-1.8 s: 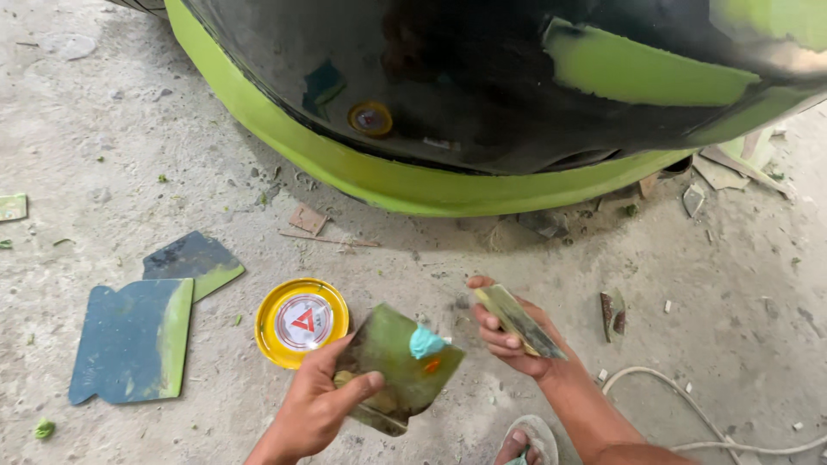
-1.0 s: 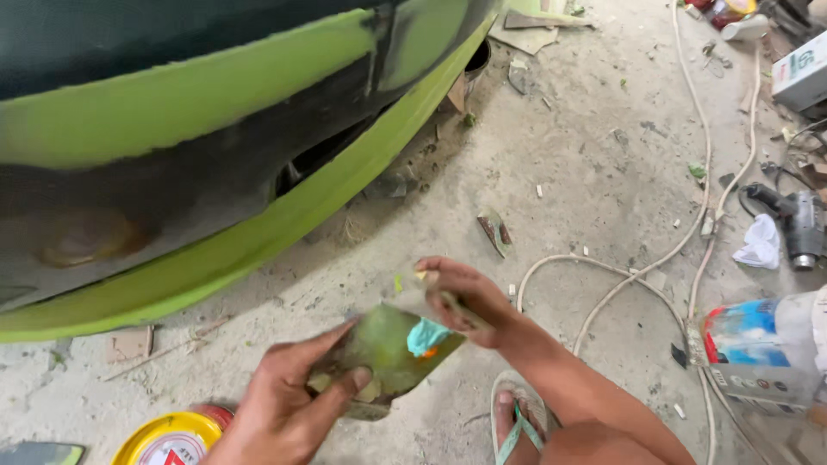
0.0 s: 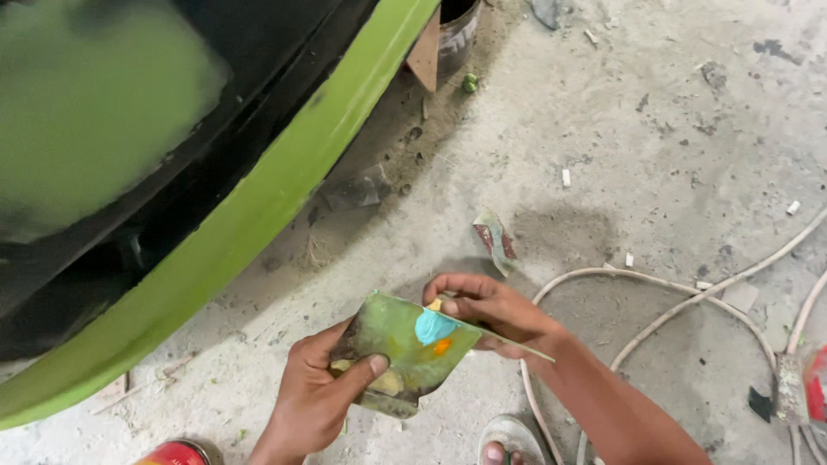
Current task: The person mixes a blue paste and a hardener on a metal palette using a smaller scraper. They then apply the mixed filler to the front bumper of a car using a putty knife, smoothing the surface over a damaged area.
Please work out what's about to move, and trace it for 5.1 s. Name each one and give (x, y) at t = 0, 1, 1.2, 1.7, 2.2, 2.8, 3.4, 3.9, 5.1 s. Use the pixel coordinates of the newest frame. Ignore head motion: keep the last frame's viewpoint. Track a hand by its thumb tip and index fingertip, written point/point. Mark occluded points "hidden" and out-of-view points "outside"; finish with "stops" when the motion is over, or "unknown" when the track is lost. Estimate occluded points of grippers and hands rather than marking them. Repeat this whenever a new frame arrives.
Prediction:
wide green-stained metal mixing palette: (401, 353) (376, 418) (376, 415) (319, 429) (347, 418) (330, 404) (363, 361) (382, 359) (410, 370)
smaller metal scraper with yellowish grip: (491, 333) (393, 342) (389, 392) outside outside outside (444, 421) (472, 306) (490, 302)
left hand: (382, 356)/(388, 323) (381, 386)/(404, 408) (388, 382)/(396, 401) (332, 400)/(339, 415) (334, 394)/(358, 400) (316, 380)/(344, 390) (331, 358)/(349, 338) (388, 385)/(373, 347) (401, 388)/(397, 358)
right hand: (443, 304)/(429, 305) (391, 335)/(404, 289) (395, 378)/(404, 322) outside/(371, 399) outside/(366, 382) outside/(373, 411) (430, 399)/(417, 361) (472, 302)/(478, 296) (498, 305)/(474, 294)

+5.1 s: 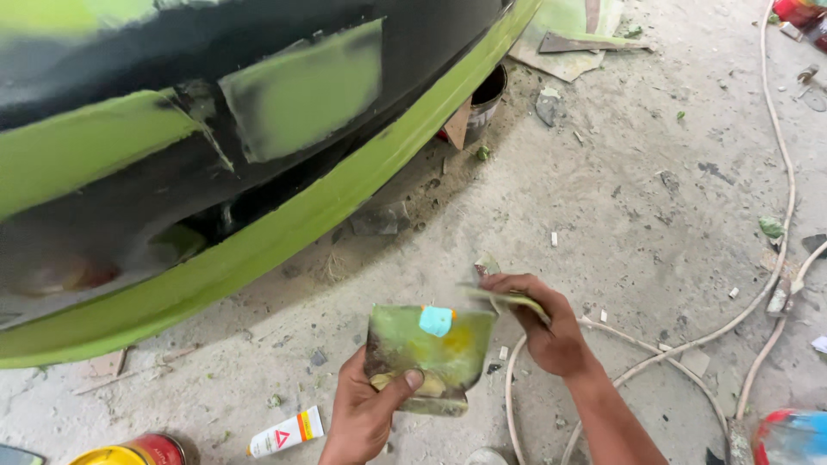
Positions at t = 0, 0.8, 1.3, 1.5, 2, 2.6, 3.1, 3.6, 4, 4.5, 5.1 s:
wide green-stained metal mixing palette: (426, 357) (424, 332) (416, 329) (416, 329) (432, 350) (425, 329) (453, 353) (440, 345) (426, 328) (436, 321) (436, 335)
smaller metal scraper with yellowish grip: (504, 300) (466, 318) (463, 331) (463, 329) (513, 332) (508, 305) (542, 322) (532, 295) (483, 334) (478, 322) (517, 320)
left hand: (418, 369)/(415, 347) (421, 350)/(412, 313) (418, 351)/(403, 314) (421, 351)/(409, 311) (429, 367)/(426, 339) (427, 352)/(422, 323) (449, 369)/(446, 328) (433, 364)/(429, 340) (429, 345)/(427, 311) (430, 350)/(426, 300) (432, 354)/(437, 315)
right hand: (511, 302)/(491, 293) (492, 340)/(465, 308) (493, 347)/(463, 315) (488, 340)/(465, 311) (531, 334)/(515, 334) (515, 308)/(521, 317) (531, 325)/(514, 324) (531, 299)/(517, 289) (502, 354)/(472, 325) (498, 337)/(480, 315) (529, 340)/(517, 328)

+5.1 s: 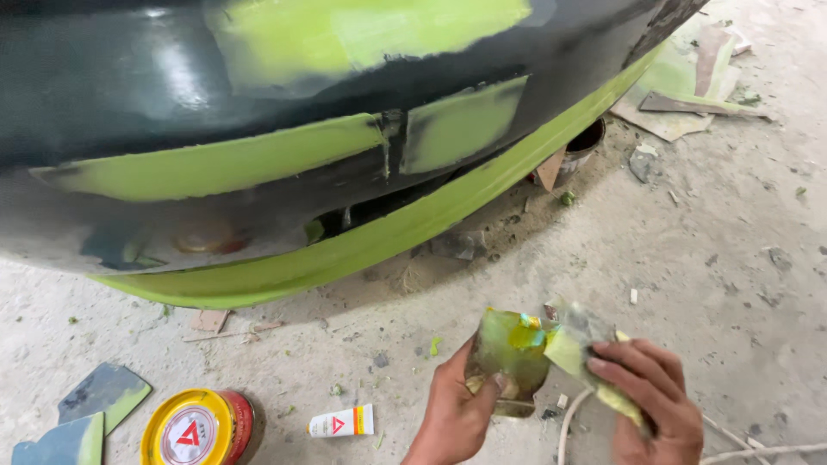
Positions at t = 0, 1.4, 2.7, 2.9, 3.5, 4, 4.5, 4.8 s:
wide green-stained metal mixing palette: (509, 359) (529, 395) (499, 355) (514, 371) (492, 353) (513, 373) (502, 362) (491, 341)
smaller metal scraper with yellowish grip: (594, 362) (594, 348) (551, 369) (606, 372) (594, 348) (617, 363) (619, 336) (545, 374)
left hand: (502, 376)/(512, 340) (516, 405)/(518, 374) (507, 377)/(512, 329) (511, 387)/(518, 367) (495, 374)/(487, 338) (510, 392)/(511, 351) (497, 386)/(494, 360) (500, 368)/(503, 332)
right hand: (604, 385)/(593, 369) (622, 365)/(591, 349) (576, 388)/(558, 360) (635, 386)/(605, 376) (609, 354)/(604, 347) (620, 372)/(603, 358) (620, 345)/(606, 326) (575, 392)/(547, 355)

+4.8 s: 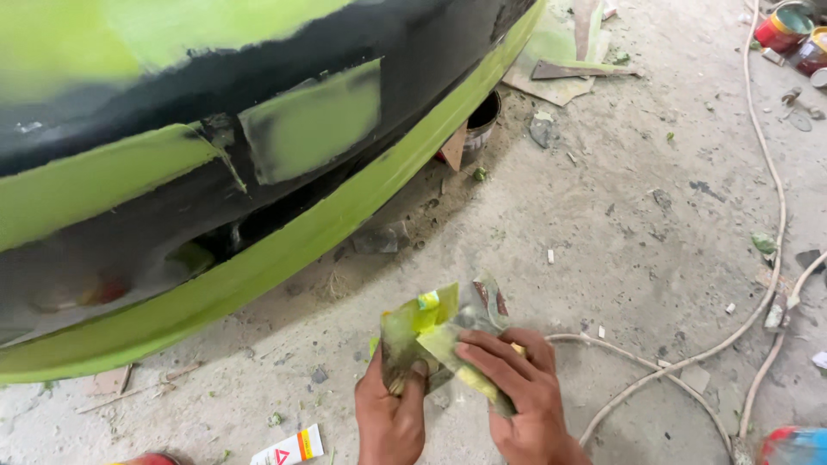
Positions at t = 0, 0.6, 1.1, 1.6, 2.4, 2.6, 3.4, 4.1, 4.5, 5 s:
wide green-stained metal mixing palette: (411, 336) (409, 340) (444, 368) (422, 339) (454, 375) (421, 340) (430, 332) (448, 371) (414, 351) (440, 361)
smaller metal scraper with yellowish grip: (465, 357) (468, 352) (508, 330) (501, 313) (513, 309) (514, 324) (472, 333) (505, 316) (510, 324) (490, 332)
left hand: (423, 361)/(422, 324) (419, 366)/(414, 332) (441, 387)/(441, 358) (430, 363)/(422, 328) (442, 390)/(443, 360) (421, 365)/(419, 335) (425, 362)/(416, 307) (440, 389)/(442, 356) (412, 372)/(403, 342) (446, 379)/(433, 327)
right hand: (495, 367)/(463, 339) (493, 356)/(470, 335) (525, 340)/(511, 337) (508, 313)/(504, 321) (532, 316)/(511, 310) (526, 328)/(513, 305) (498, 354)/(474, 325) (519, 321)/(501, 319) (516, 327)/(514, 327) (489, 331)/(495, 330)

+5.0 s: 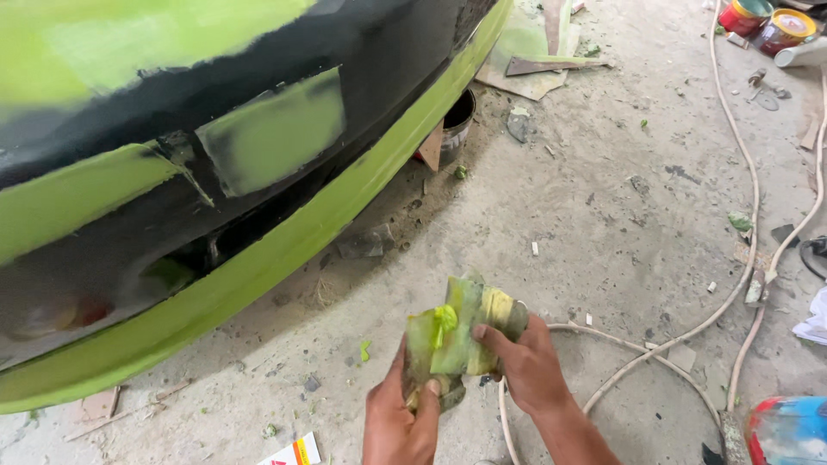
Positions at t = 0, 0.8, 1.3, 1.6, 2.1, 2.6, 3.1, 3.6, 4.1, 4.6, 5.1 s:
wide green-stained metal mixing palette: (426, 359) (405, 340) (406, 340) (409, 348) (392, 341) (427, 360) (383, 410) (404, 375) (423, 382) (324, 432) (294, 434)
smaller metal scraper with yellowish grip: (476, 328) (502, 316) (463, 344) (496, 332) (510, 315) (473, 332) (477, 313) (499, 298) (475, 318) (442, 422) (439, 442)
left hand: (433, 376)/(419, 327) (407, 366)/(402, 338) (412, 365)/(407, 326) (411, 372)/(415, 340) (397, 365)/(380, 330) (432, 384)/(425, 328) (381, 386)/(399, 413) (384, 364)/(393, 343) (408, 390)/(407, 360) (320, 436)/(322, 386) (286, 448)/(304, 403)
right hand: (474, 327)/(480, 326) (511, 321)/(497, 299) (476, 357)/(455, 330) (497, 352)/(486, 338) (517, 311)/(514, 308) (473, 323)/(472, 332) (479, 312)/(469, 301) (503, 308)/(489, 297) (496, 323)/(468, 323) (452, 404)/(416, 327) (446, 431)/(378, 331)

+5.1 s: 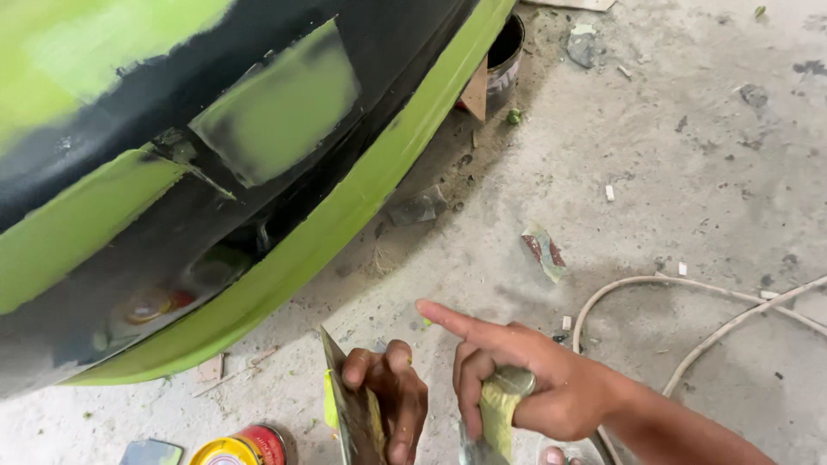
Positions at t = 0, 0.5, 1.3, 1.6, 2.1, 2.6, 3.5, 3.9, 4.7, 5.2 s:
wide green-stained metal mixing palette: (349, 407) (357, 406) (364, 401) (383, 365) (420, 357) (440, 313) (450, 315) (446, 304) (481, 283) (485, 323)
smaller metal scraper with yellowish grip: (491, 420) (476, 423) (491, 436) (537, 423) (501, 396) (509, 269) (558, 248) (507, 309) (503, 272) (531, 243)
left hand: (345, 419)/(353, 379) (349, 427)/(359, 380) (365, 404)/(354, 365) (375, 377)/(373, 330) (413, 364)/(415, 321) (448, 334)/(422, 301) (454, 339)/(443, 303) (453, 329)/(442, 286) (469, 297)/(441, 261) (469, 338)/(473, 297)
right hand: (500, 407)/(417, 306) (494, 432)/(397, 337) (503, 434)/(408, 381) (517, 398)/(443, 356) (523, 369)/(482, 374) (508, 263)/(524, 285) (557, 257)/(535, 240) (528, 317)/(503, 294) (503, 306)/(495, 274) (560, 242)/(530, 238)

